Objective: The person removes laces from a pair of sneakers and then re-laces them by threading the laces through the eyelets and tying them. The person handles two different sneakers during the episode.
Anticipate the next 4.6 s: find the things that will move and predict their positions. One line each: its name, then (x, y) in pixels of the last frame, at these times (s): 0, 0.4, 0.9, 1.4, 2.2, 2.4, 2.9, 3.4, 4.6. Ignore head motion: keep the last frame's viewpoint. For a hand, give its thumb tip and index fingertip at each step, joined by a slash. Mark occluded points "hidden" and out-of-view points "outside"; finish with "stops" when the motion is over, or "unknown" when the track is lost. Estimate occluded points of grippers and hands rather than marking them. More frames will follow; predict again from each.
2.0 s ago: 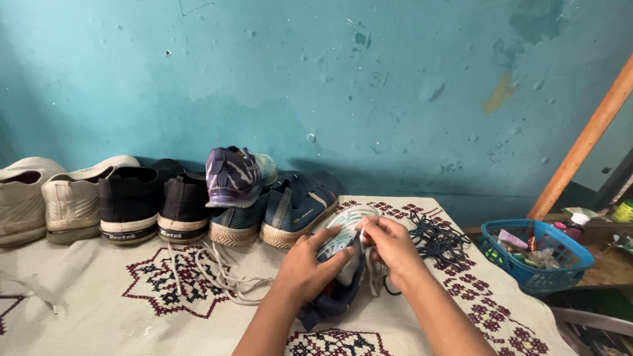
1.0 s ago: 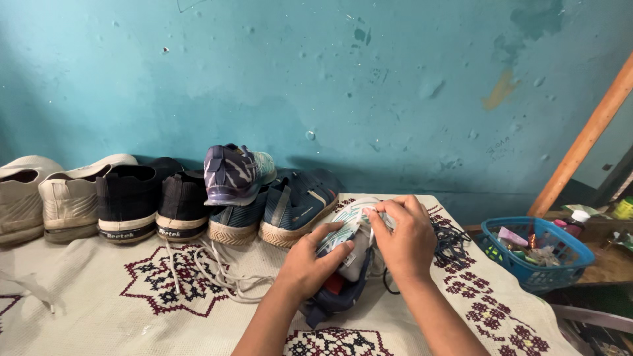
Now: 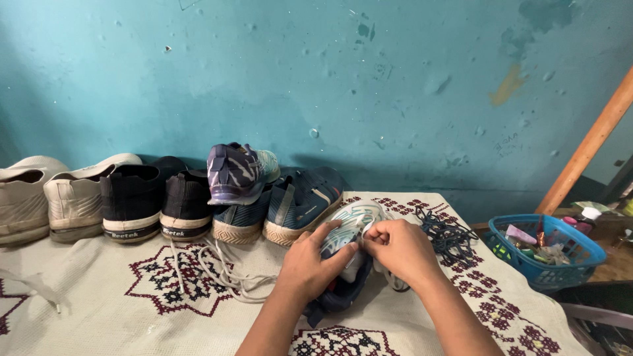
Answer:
white shoelace: (368, 237) (392, 232) (372, 219) (373, 220) (376, 223) (375, 228) (371, 232) (367, 233) (362, 229)
left hand: (353, 250)/(337, 222) (363, 269)/(357, 235) (353, 251)/(341, 224) (353, 256)/(341, 226) (350, 248)/(339, 225) (349, 248)/(337, 224) (353, 247)/(339, 222) (351, 251)/(338, 224) (345, 238)/(336, 227)
right hand: (364, 244)/(368, 245) (406, 190)/(404, 194) (361, 235)/(371, 234) (368, 231)/(376, 234) (361, 231)/(385, 216) (375, 211)/(410, 191) (361, 241)/(375, 236) (361, 229)/(362, 231) (360, 239)/(364, 234)

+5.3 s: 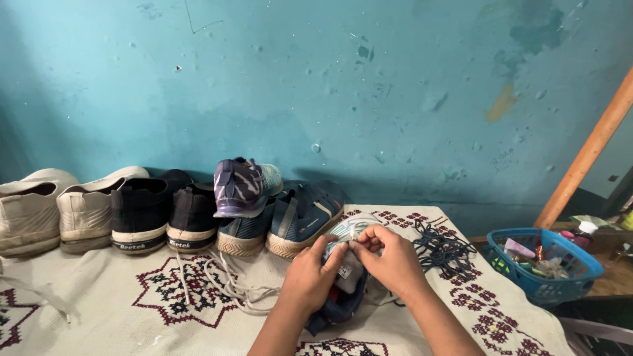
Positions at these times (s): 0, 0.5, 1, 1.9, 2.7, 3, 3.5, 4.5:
white shoelace: (357, 237) (358, 237) (372, 266) (376, 264) (381, 249) (385, 258) (359, 244) (380, 262)
right hand: (354, 246)/(363, 242) (359, 251)/(361, 243) (363, 241)/(365, 239) (370, 248)/(358, 248) (419, 203)/(401, 208) (410, 207)/(409, 237) (353, 257)/(361, 245) (374, 233)/(367, 233)

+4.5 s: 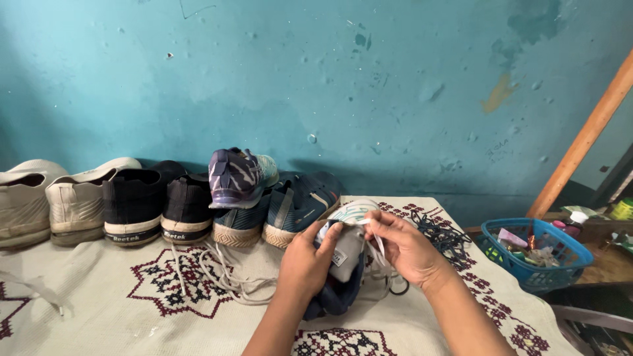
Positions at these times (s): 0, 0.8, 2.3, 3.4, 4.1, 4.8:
white, teal and navy patterned sneaker: (342, 258) (348, 262) (340, 260) (317, 224) (331, 230) (310, 217)
white shoelace: (378, 251) (384, 240) (380, 254) (393, 239) (373, 214) (388, 239)
left hand: (338, 226)/(328, 222) (344, 228)/(333, 226) (334, 239)/(326, 229) (303, 210)/(294, 198) (322, 219)/(312, 201) (299, 210)/(287, 195)
right hand: (373, 223)/(366, 223) (412, 200)/(413, 199) (394, 212)/(394, 206) (439, 209)/(443, 215) (361, 220)/(361, 208) (405, 222)/(410, 213)

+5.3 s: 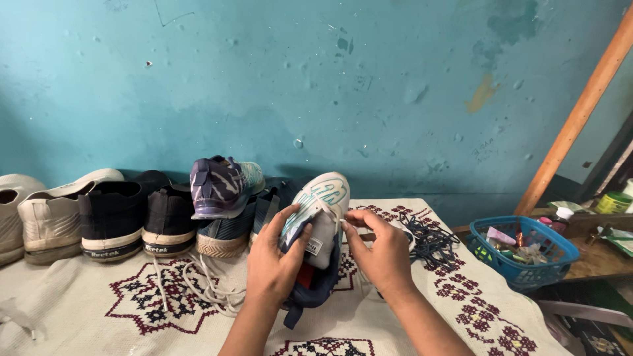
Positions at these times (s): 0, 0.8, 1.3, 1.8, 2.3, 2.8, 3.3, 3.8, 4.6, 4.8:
white, teal and navy patterned sneaker: (315, 239) (272, 212) (244, 194) (218, 196) (286, 187) (366, 136) (169, 184) stops
white shoelace: (354, 227) (378, 253) (368, 251) (607, 262) stops
white sneaker with purple logo: hidden hidden hidden (16, 282) (16, 282) (226, 202) (235, 182) (293, 171) (357, 202) (342, 220)
cream shoelace: (16, 316) (16, 316) (16, 316) (16, 316) (16, 316) (16, 316) (240, 150) (292, 147) (380, 187) (356, 211)
left hand: (308, 229)/(297, 207) (257, 206)/(248, 191) (234, 199)/(213, 182) (208, 189)/(181, 182) (281, 179)/(267, 165) (266, 212)/(230, 171) (253, 212)/(220, 188) (309, 252)/(282, 225) (341, 259)/(301, 209) (345, 253)/(313, 229)
right hand: (344, 224)/(348, 214) (397, 219)/(401, 218) (372, 229)/(378, 215) (377, 233)/(384, 216) (273, 247)/(287, 204) (326, 190)/(339, 158) (282, 230)/(301, 194) (323, 239)/(329, 205) (367, 254)/(363, 221) (366, 267)/(359, 237)

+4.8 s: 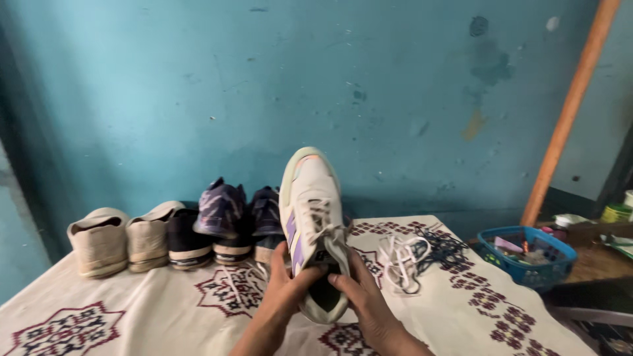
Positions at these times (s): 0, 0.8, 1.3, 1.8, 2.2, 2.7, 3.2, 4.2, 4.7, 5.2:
white sneaker with purple logo: (314, 232) (310, 257) (293, 252) (301, 264) (302, 263) (303, 261) (299, 256) (270, 237) stops
cream shoelace: (323, 222) (323, 245) (309, 247) (310, 255) (314, 255) (322, 249) (312, 244) (295, 237) (298, 242) (297, 241)
left hand: (318, 263)/(291, 242) (313, 290)/(273, 246) (315, 270)/(311, 256) (281, 252)/(288, 254) (217, 264)/(229, 265) (323, 295)/(258, 248) (302, 284)/(249, 241) (284, 281)/(245, 225) (280, 286)/(244, 223) (279, 288)/(243, 225)
right hand: (337, 274)/(332, 247) (342, 254)/(324, 237) (327, 261)/(318, 254) (346, 248)/(341, 248) (369, 242)/(362, 242) (351, 243)/(338, 254) (323, 267)/(326, 248) (309, 251)/(310, 242) (318, 247)/(310, 256) (322, 240)/(331, 237)

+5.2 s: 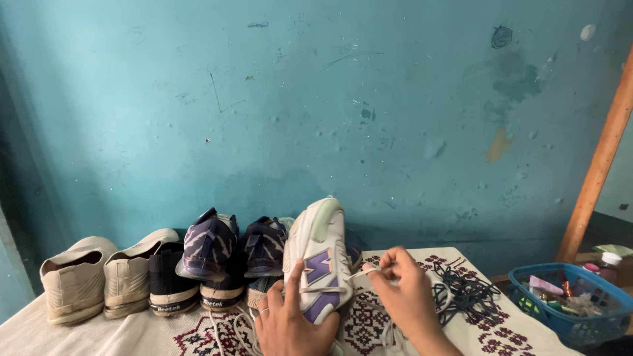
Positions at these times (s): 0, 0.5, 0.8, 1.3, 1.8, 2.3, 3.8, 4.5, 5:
cream shoelace: (352, 272) (354, 269) (355, 269) (349, 263) (317, 259) (327, 263) (319, 271) stops
left hand: (331, 317)/(298, 253) (332, 315)/(297, 253) (330, 315)/(296, 251) (323, 309)/(288, 256) (322, 302)/(289, 261) (319, 292)/(290, 261) (324, 296)/(295, 267) (307, 286)/(289, 277) (314, 287)/(272, 273)
right hand: (372, 272)/(381, 269) (372, 262)/(374, 272) (378, 255)/(387, 286) (372, 259)/(379, 273) (332, 238)/(328, 244) (342, 291)/(351, 266) (343, 296)/(340, 263) (346, 285)/(348, 276) (331, 287)/(345, 290)

